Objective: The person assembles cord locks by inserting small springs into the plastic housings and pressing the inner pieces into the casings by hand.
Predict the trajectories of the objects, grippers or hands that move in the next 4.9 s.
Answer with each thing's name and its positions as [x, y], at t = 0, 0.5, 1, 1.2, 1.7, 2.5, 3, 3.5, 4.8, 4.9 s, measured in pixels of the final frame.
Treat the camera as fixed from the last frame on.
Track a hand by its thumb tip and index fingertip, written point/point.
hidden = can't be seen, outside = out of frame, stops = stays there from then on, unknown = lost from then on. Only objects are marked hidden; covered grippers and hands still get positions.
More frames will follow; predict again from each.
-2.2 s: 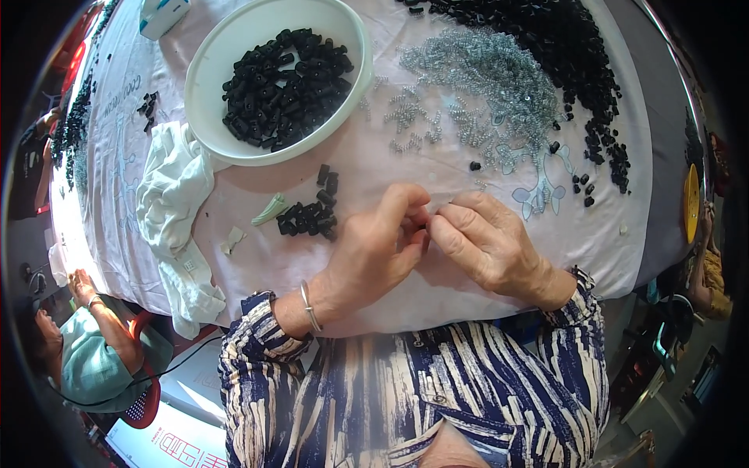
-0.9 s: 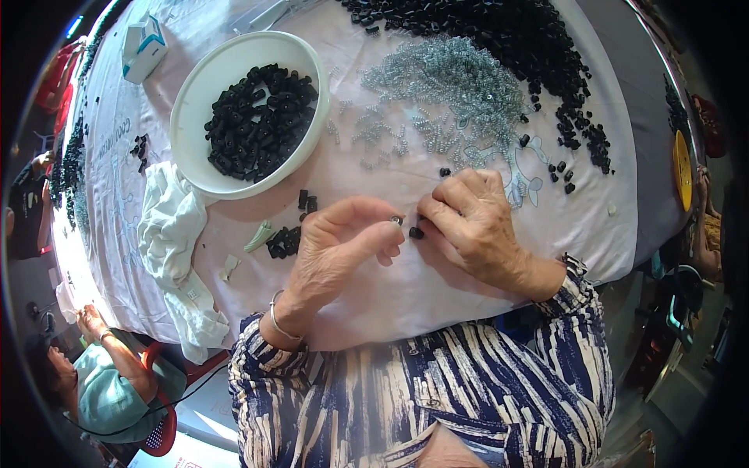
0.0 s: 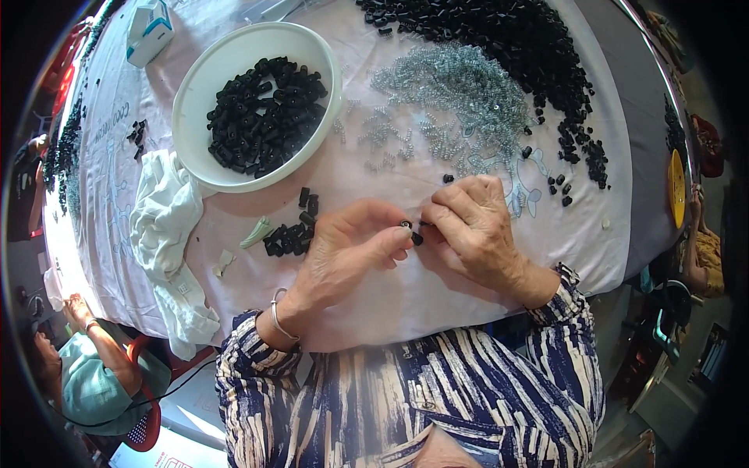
black cord lock housing with spring: [405, 226] [407, 228] [409, 229] [412, 231] [414, 238] stops
black cord lock inner piece: hidden [433, 209] [441, 211] [444, 212] [444, 220] [439, 224] hidden hidden [425, 240] [425, 241]
left hand: [402, 234]/[405, 224] [404, 235]/[407, 225] [407, 240]/[409, 228] [409, 241]/[411, 230] [413, 249]/[412, 237] [414, 252]/[413, 240] [417, 251]/[415, 236] stops
right hand: [436, 229]/[430, 214] [452, 218]/[450, 204] [443, 214]/[439, 200] [447, 221]/[444, 203] [453, 224]/[446, 211] [450, 234]/[442, 221] [439, 242]/[428, 229] [437, 237]/[431, 224] [437, 248]/[431, 227] [436, 247]/[431, 227]

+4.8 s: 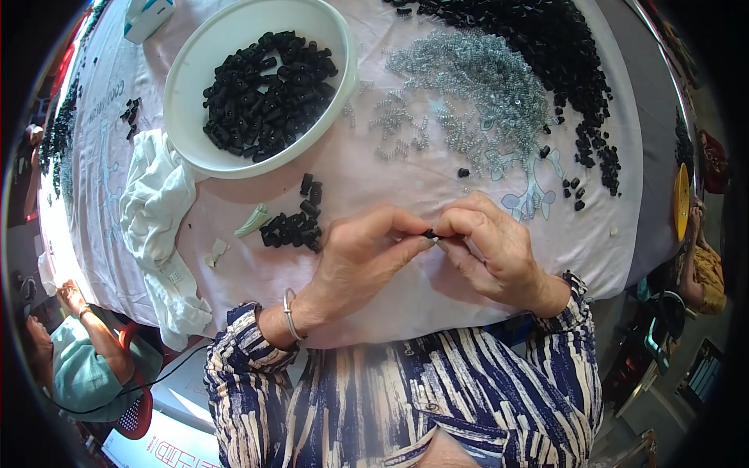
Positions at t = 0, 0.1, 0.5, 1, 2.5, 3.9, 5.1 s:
left hand: [422, 247]/[421, 229] [423, 247]/[421, 230] [424, 246]/[423, 231] [426, 247]/[428, 231] [425, 240]/[429, 224] [432, 241]/[436, 229] [434, 260]/[432, 249]
right hand: [446, 246]/[443, 225] [445, 245]/[443, 225] [450, 243]/[446, 231] [452, 246]/[448, 233] [433, 246]/[442, 221] [438, 237]/[448, 209] [437, 252]/[446, 226]

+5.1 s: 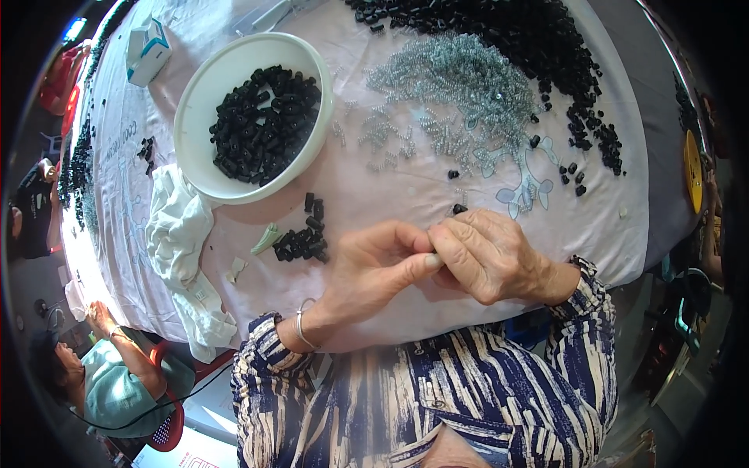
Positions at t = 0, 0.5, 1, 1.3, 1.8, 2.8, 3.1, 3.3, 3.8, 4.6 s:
left hand: [433, 260]/[432, 250] [430, 250]/[430, 240] [424, 242]/[426, 233] [425, 240]/[428, 232] [425, 244]/[430, 237] [428, 249]/[428, 234] [427, 246]/[427, 232] [424, 241]/[425, 233] [422, 241]/[428, 238] [420, 246]/[428, 241]
right hand: [437, 253]/[440, 227] [434, 249]/[438, 218] [425, 254]/[427, 212] [428, 248]/[431, 206] [427, 253]/[435, 210] [447, 234]/[436, 224] [444, 236]/[434, 225] [435, 248]/[431, 228] [430, 250]/[434, 228] [425, 251]/[430, 235]

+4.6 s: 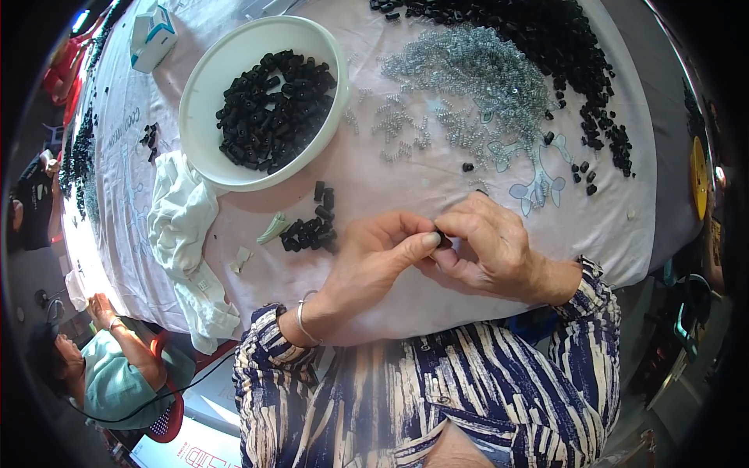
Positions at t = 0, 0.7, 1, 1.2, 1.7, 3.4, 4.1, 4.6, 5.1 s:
right hand: [436, 244]/[444, 227] [434, 246]/[445, 231] [431, 247]/[439, 226] [432, 242]/[441, 219] [441, 242]/[448, 219] [433, 244]/[443, 219] [442, 241]/[439, 221] [433, 249]/[435, 216] [432, 240]/[441, 208]

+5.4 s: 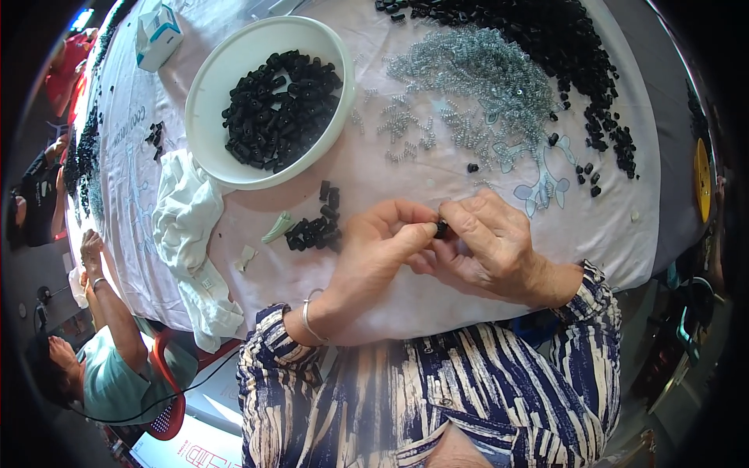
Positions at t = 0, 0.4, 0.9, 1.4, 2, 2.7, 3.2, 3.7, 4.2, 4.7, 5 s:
black cord lock housing with spring: [441, 229] [442, 231] [441, 234] [443, 229] [444, 227] [444, 226] [442, 224] [442, 225] [441, 218] stops
left hand: [431, 226]/[435, 225] [432, 233]/[435, 231] [432, 235]/[436, 233] [438, 233]/[445, 236] [440, 240]/[451, 244] [438, 235]/[448, 229] [432, 231]/[444, 228] [437, 238]/[440, 228] [435, 228]/[435, 218] [437, 223]/[441, 214] [432, 220]/[441, 211]
right hand: [438, 234]/[445, 210] [442, 240]/[448, 215] [439, 243]/[446, 217] [444, 241]/[450, 217] [442, 244]/[449, 221] [447, 237]/[455, 217] [454, 234]/[449, 214] [455, 232]/[451, 221] [454, 221]/[448, 210] stops

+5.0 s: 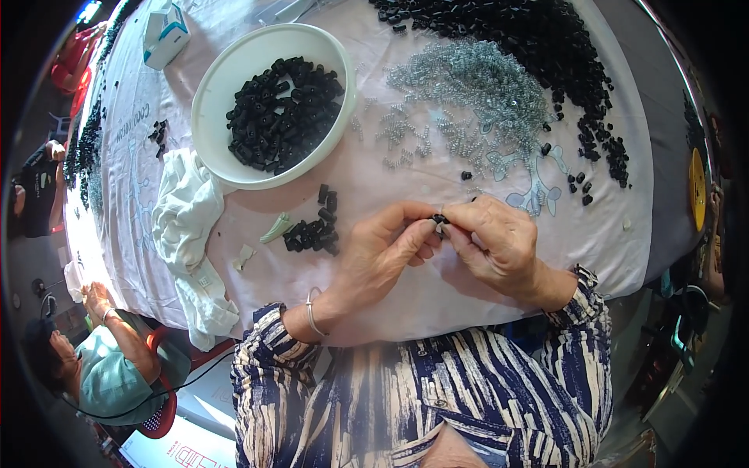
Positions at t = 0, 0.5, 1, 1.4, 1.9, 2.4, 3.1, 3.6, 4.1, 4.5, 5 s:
left hand: [426, 226]/[435, 217] [430, 233]/[434, 216] [434, 233]/[440, 216] [432, 233]/[441, 216] [436, 233]/[442, 213] [435, 229]/[443, 211] [437, 227]/[444, 208] [436, 231]/[442, 212] [437, 231]/[443, 214] [440, 234]/[444, 218] [433, 228]/[445, 215]

